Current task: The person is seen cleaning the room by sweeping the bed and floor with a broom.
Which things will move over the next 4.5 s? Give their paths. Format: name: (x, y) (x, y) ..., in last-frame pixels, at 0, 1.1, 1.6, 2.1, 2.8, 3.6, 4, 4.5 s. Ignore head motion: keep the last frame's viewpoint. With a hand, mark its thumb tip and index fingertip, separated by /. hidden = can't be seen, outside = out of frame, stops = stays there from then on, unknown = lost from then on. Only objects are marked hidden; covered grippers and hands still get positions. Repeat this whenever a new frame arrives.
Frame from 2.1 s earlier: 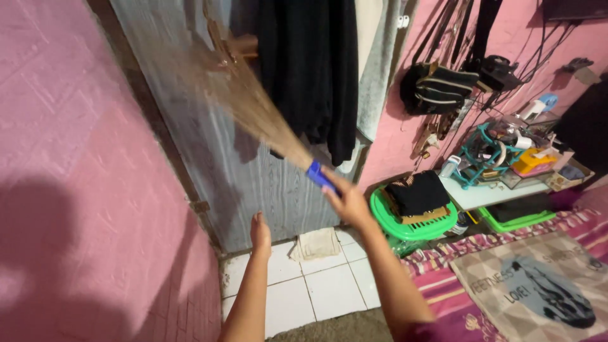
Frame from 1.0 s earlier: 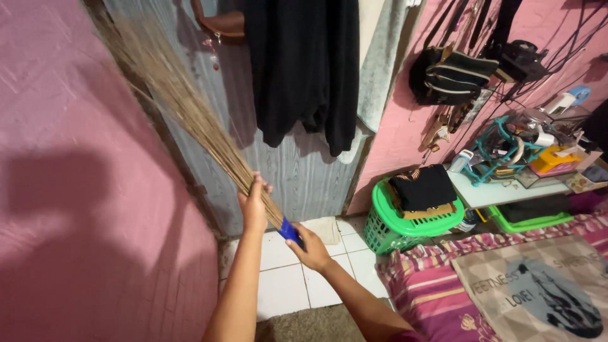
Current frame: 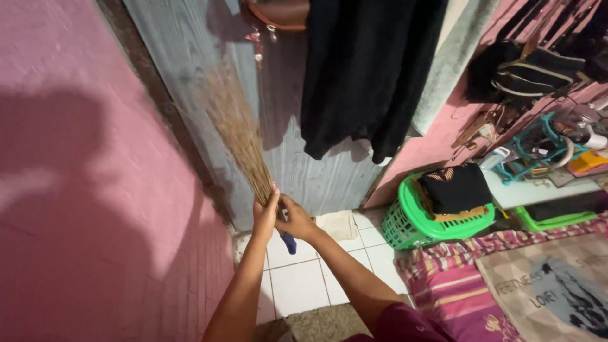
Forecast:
stick broom with blue handle: (255, 169) (267, 75) (289, 32) (295, 5) (303, 3) (302, 1) (299, 8) (296, 8)
left hand: (276, 191)/(273, 183) (299, 95)/(304, 103) (318, 60)/(322, 67) (321, 41)/(327, 48) (326, 30)/(332, 37) (327, 30)/(334, 35) (324, 33)/(330, 40) (320, 34)/(326, 40)
right hand: (272, 221)/(276, 192) (320, 89)/(318, 86) outside outside outside outside outside outside

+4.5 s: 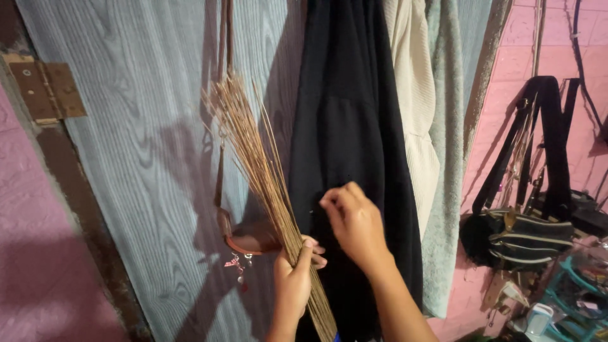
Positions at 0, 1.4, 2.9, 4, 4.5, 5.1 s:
stick broom with blue handle: (283, 220) (276, 223) (290, 134) (289, 158) (287, 163) (283, 168)
left hand: (309, 240)/(315, 243) (305, 247)/(312, 255) (304, 114)/(304, 112) (306, 161)/(309, 150) (303, 165)/(304, 153) (301, 172)/(304, 160)
right hand: (326, 201)/(328, 198) (313, 276)/(310, 269) (334, 127)/(333, 127) (319, 99)/(321, 88) (336, 116)/(335, 117) (313, 151)/(311, 128)

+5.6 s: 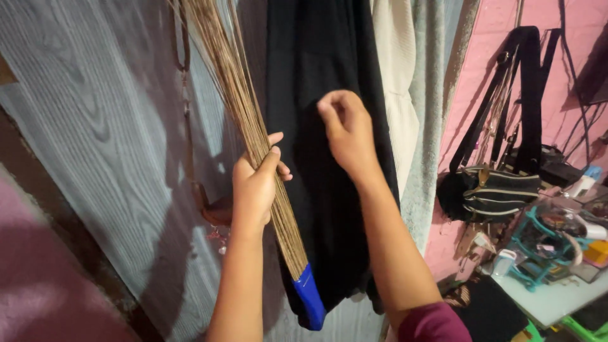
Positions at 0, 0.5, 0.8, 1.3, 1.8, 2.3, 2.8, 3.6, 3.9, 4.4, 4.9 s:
stick broom with blue handle: (256, 147) (246, 152) (244, 166) (240, 171) (241, 177) (250, 185) (252, 192) (270, 193) (338, 237) outside outside
left hand: (277, 149)/(282, 136) (266, 151)/(269, 136) (266, 163)/(270, 147) (262, 176)/(264, 161) (267, 182)/(271, 169) (274, 189)/(279, 177) (275, 196)/(281, 184) (297, 211)/(307, 202) (377, 237)/(384, 237) outside outside
right hand: (322, 104)/(323, 105) (346, 129)/(356, 153) (332, 227)/(329, 214) (329, 245)/(338, 256) (343, 202)/(358, 220) (356, 211)/(357, 222) (365, 187)/(371, 190) (322, 244)/(322, 221) outside/(352, 319) outside outside

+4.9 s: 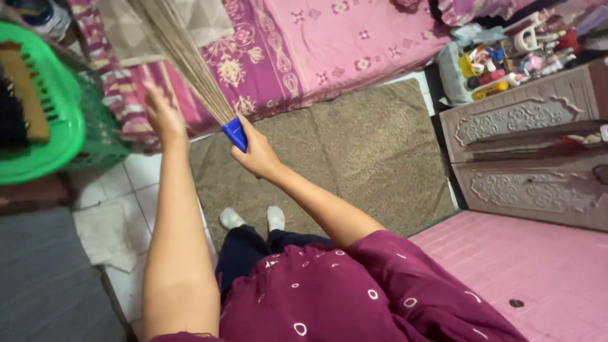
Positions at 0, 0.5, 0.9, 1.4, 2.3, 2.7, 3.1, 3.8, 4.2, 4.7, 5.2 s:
stick broom with blue handle: (195, 71) (286, 89) (321, 96) (315, 98) (323, 83) (278, 97) (282, 112) (340, 68) (325, 50) (314, 12) (318, 6)
left hand: (146, 87)/(163, 85) (195, 94)/(192, 93) (215, 104)/(207, 102) (228, 98)/(214, 97) (261, 86)/(245, 82) (269, 76)/(253, 73) (272, 85)/(259, 85) (285, 68)/(271, 69) (295, 51)/(281, 57) (282, 13)/(269, 18) (286, 3)/(272, 11)
right hand: (232, 146)/(239, 112) (278, 117)/(279, 122) (303, 119)/(310, 122) (302, 135)/(311, 132) (325, 128)/(333, 122) (308, 140)/(305, 128) (314, 130)/(309, 124) (357, 98)/(356, 95) (352, 83)/(347, 82) (334, 49)/(333, 45) (341, 36)/(337, 32)

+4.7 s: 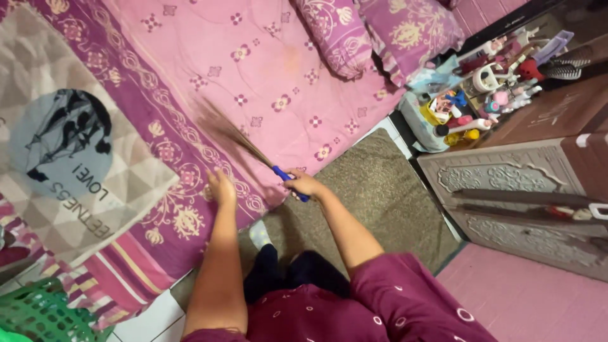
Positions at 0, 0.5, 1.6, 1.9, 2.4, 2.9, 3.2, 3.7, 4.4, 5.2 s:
stick broom with blue handle: (252, 150) (254, 133) (242, 86) (286, 42) (253, 46) (254, 65) (261, 102) (287, 92) (246, 112) (299, 70)
left hand: (217, 167)/(206, 169) (218, 155)/(206, 159) (238, 144)/(227, 150) (231, 147)/(222, 155) (231, 148)/(222, 158) (235, 141)/(225, 147) (239, 136)/(230, 141) (240, 136)/(234, 140) (241, 138)/(238, 143) (238, 132)/(234, 137)
right hand: (286, 184)/(284, 173) (289, 157)/(284, 149) (271, 105)/(269, 103) (299, 69)/(299, 70) (279, 77)/(279, 77) (278, 92)/(275, 84) (281, 130)/(278, 127) (299, 116)/(297, 112) (286, 127)/(280, 121) (311, 99)/(315, 92)

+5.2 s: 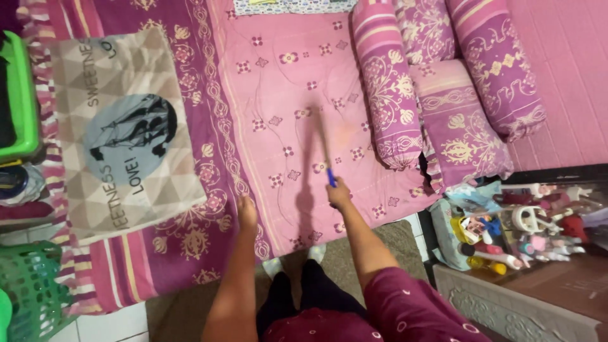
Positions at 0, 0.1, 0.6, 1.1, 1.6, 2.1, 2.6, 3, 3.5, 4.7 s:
stick broom with blue handle: (325, 154) (332, 164) (339, 155) (317, 134) (300, 146) (303, 139) (337, 115) (364, 96) (308, 135) (313, 176)
left hand: (244, 193)/(241, 194) (245, 193)/(243, 193) (235, 194)/(232, 195) (273, 189)/(266, 189) (304, 164)/(297, 162) (315, 158)/(303, 157) (313, 166)/(303, 167) (307, 171)/(298, 171) (303, 176)/(291, 177) (264, 224)/(256, 222)
right hand: (327, 184)/(333, 178) (326, 191)/(331, 188) (333, 182)/(336, 177) (329, 171)/(332, 164) (331, 176)/(327, 168) (332, 164)/(327, 159) (344, 140)/(345, 138) (364, 128)/(369, 125) (334, 161)/(333, 155) (322, 205)/(324, 197)

